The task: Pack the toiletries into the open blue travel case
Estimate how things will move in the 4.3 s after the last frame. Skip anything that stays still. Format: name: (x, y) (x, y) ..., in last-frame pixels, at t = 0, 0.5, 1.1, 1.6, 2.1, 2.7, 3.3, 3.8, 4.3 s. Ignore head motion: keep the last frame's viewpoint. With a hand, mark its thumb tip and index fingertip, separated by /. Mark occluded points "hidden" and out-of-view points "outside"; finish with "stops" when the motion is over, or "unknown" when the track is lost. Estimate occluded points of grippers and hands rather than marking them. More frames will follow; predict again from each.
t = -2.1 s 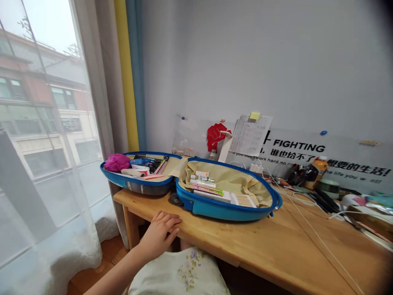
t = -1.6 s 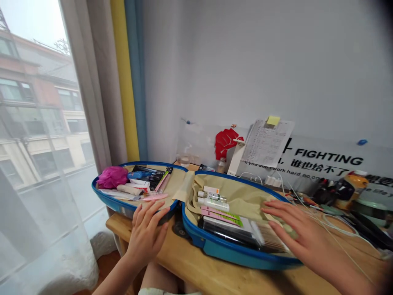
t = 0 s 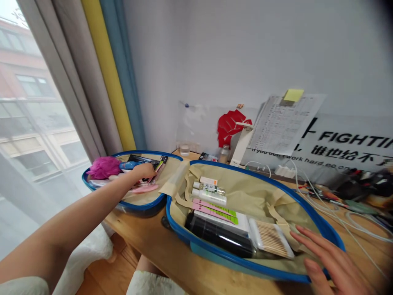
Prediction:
pink and green sachet: (158, 167) (170, 156) (220, 222) (221, 219) (222, 211) (216, 208) stops
pink sponge in clear wrapper: (146, 188) (146, 188) (146, 188) (146, 188) (146, 188) (146, 188) (142, 186) (216, 197) (212, 224)
left hand: (157, 174)/(151, 178) (170, 162)/(167, 159) (214, 229)/(217, 218) (214, 225)/(217, 215) (218, 214)/(218, 208) (149, 184)/(151, 176) (146, 184)/(151, 179) (200, 209)/(218, 190) (215, 220)/(221, 199)

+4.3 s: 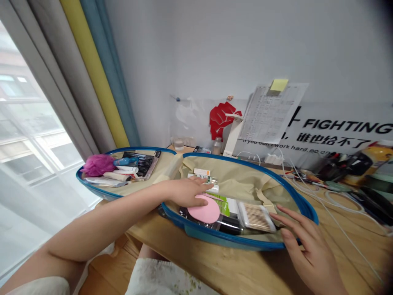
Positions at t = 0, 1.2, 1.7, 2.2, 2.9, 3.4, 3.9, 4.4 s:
small blue bottle: (125, 161) (135, 160) (127, 161) (171, 144) (248, 195) (251, 196) (248, 195) (248, 195)
left hand: (206, 205)/(212, 186) (135, 158)/(139, 148) (129, 165)/(127, 159) (169, 148)/(167, 144) (243, 192)/(236, 192) (245, 195)/(241, 194) (245, 185)/(242, 181) (155, 154)/(151, 155)

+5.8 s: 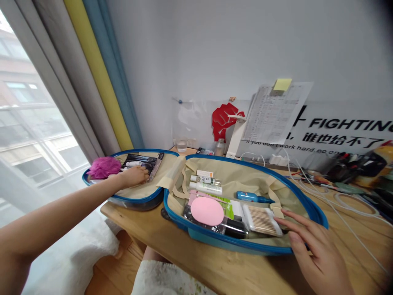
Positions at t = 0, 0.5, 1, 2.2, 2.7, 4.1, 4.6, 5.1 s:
tiny clear vial with dark cap: (147, 175) (153, 163) (191, 158) hidden hidden (228, 172) hidden hidden
left hand: (145, 181)/(144, 180) (157, 162)/(153, 167) (193, 153)/(191, 156) (228, 192)/(233, 193) (224, 193)/(229, 196) (235, 175)/(235, 178) (231, 193)/(233, 192) (233, 197)/(232, 198)

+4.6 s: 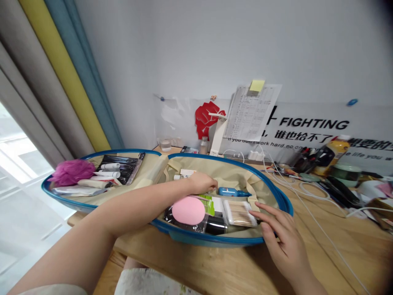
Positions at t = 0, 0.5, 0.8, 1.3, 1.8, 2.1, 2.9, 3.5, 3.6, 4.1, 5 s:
tiny clear vial with dark cap: hidden hidden hidden hidden (207, 181) (209, 180) (216, 186) (213, 189) (212, 189) (210, 192) (210, 192)
left hand: (213, 189)/(215, 188) (215, 193)/(214, 194) (214, 193)/(214, 194) (213, 180)/(216, 182) (216, 177)/(215, 171) (216, 173)/(219, 174) (216, 188)/(220, 188) (216, 192)/(216, 193) (216, 192)/(215, 192) (197, 150)/(200, 150) (117, 179)/(114, 178)

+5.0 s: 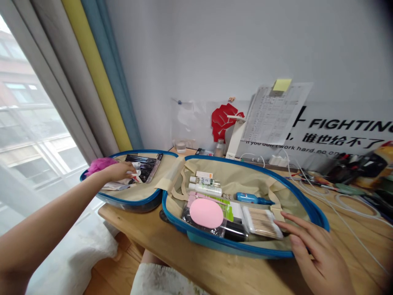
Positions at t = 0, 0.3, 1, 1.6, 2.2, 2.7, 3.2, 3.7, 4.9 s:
toothpaste tube: (133, 172) (153, 168) (222, 152) (250, 188) (251, 191) (245, 189) stops
small white tube: (138, 175) (138, 175) (138, 175) (138, 175) (138, 175) (138, 175) (138, 175) (139, 175) (208, 190)

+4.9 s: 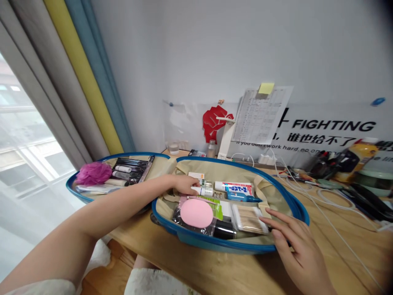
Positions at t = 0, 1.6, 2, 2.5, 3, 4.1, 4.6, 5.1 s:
beige cosmetic tube: (116, 182) (118, 184) (119, 177) (185, 172) (197, 186) (192, 185) stops
slim translucent white tube: (123, 169) (123, 169) (123, 169) (123, 169) (123, 169) (123, 169) (123, 171) (165, 155)
left hand: (196, 195)/(198, 190) (115, 185)/(123, 181) (118, 178)/(121, 176) (184, 174)/(188, 170) (194, 188)/(199, 185) (131, 168)/(134, 168) (121, 179)/(126, 174) (166, 158)/(168, 152)

